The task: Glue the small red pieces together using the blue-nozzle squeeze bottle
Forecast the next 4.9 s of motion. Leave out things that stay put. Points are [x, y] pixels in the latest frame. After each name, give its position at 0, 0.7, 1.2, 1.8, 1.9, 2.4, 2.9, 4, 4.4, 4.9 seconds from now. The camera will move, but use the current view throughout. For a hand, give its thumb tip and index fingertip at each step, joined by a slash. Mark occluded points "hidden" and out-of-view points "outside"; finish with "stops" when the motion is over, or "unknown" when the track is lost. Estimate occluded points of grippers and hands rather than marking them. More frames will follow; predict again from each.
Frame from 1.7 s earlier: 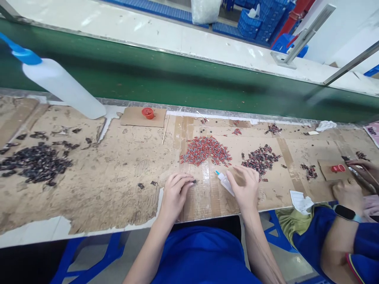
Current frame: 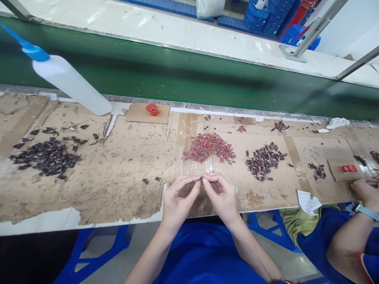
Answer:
small blue-nozzle glue bottle: [214, 174] [223, 183] [226, 182] [247, 182] [241, 178] [225, 176] [225, 175] [234, 175] [209, 194] [209, 194]
small black piece: [158, 179] [158, 179] [161, 176] [202, 180] [202, 180] [202, 179] [202, 179] [201, 179] [200, 177] [196, 176]
small red piece: hidden hidden hidden hidden hidden hidden hidden hidden [232, 164] [220, 161]
left hand: [199, 183]/[201, 180] [215, 187]/[208, 170] [149, 180]/[164, 179] [199, 181]/[201, 181] [199, 182]/[200, 178] [197, 182]/[198, 179] [197, 182]/[198, 180] [197, 182]/[200, 177] [197, 179]/[200, 175] [193, 179]/[196, 177]
right hand: [205, 181]/[201, 183] [230, 178]/[229, 174] [225, 184]/[229, 173] [243, 180]/[241, 177] [238, 175]/[236, 175] [220, 175]/[219, 177] [220, 174]/[218, 177] [231, 174]/[231, 173] [234, 166]/[233, 167] [223, 160]/[221, 163]

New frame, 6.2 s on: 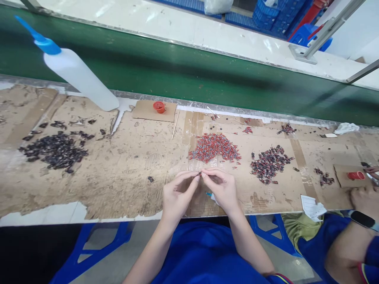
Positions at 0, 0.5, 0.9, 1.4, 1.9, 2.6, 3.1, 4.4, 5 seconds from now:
small blue-nozzle glue bottle: [215, 198] [215, 198] [215, 198] [228, 198] [252, 192] [243, 190] [239, 189] [238, 189] [217, 171]
small black piece: [150, 179] [150, 179] [150, 179] [153, 178] [210, 189] stops
left hand: [199, 178]/[200, 176] [200, 178]/[199, 174] [216, 194]/[216, 186] [144, 179]/[153, 178] [208, 190]/[207, 192] [207, 189]/[209, 187] [208, 189]/[209, 186] [208, 189]/[209, 187] [208, 187]/[211, 185]
right hand: [202, 175]/[198, 174] [203, 177]/[199, 176] [265, 165]/[266, 159] [221, 201]/[222, 195] [245, 190]/[239, 184] [232, 188]/[231, 188] [229, 186]/[227, 188] [230, 185]/[230, 189] [219, 173]/[222, 167]

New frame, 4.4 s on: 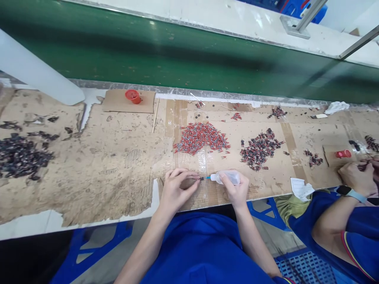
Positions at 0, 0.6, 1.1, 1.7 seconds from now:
small blue-nozzle glue bottle: [226, 177] [203, 161] [196, 167] [196, 167]
small red piece: hidden hidden [223, 157] [200, 177]
right hand: [220, 174]/[220, 178] [207, 163]/[210, 157] [225, 160]/[219, 160] [203, 179]/[203, 178]

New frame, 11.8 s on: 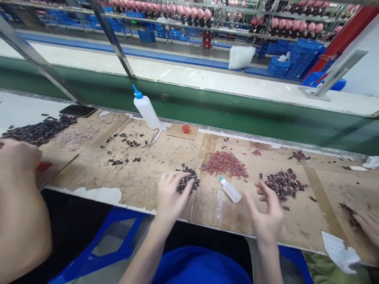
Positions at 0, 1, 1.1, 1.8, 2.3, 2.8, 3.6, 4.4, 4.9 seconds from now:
small blue-nozzle glue bottle: [231, 191] [253, 196] [253, 196] [255, 195] [239, 192] [236, 190] [237, 191] [244, 192] [248, 188]
left hand: [186, 180]/[185, 176] [199, 183]/[202, 184] [199, 182]/[203, 182] [213, 195]/[216, 193] [211, 194]/[216, 191] [211, 194]/[214, 191] [211, 196]/[215, 194] [211, 195]/[214, 192] [209, 192]/[212, 192]

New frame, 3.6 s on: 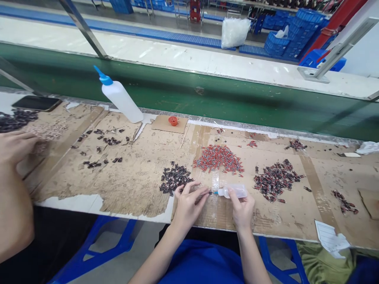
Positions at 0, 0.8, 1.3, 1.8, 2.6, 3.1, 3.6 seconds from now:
small blue-nozzle glue bottle: [233, 192] [240, 192] [245, 189] stops
small black piece: [210, 192] [209, 192] [207, 190] [206, 182] [213, 184] [213, 185] [215, 189]
small red piece: hidden hidden [221, 170] [219, 173] [215, 183] [214, 185] [216, 188]
left hand: [205, 193]/[209, 191] [205, 192]/[209, 189] [203, 191]/[207, 190] [203, 185]/[206, 182] [208, 187]/[214, 185] [211, 187]/[214, 187] [211, 191]/[216, 190]
right hand: [229, 187]/[228, 191] [235, 187]/[236, 186] [225, 170]/[221, 173] [221, 175]/[218, 172] [215, 184]/[212, 184] [216, 186]/[212, 186] [219, 191]/[217, 188]

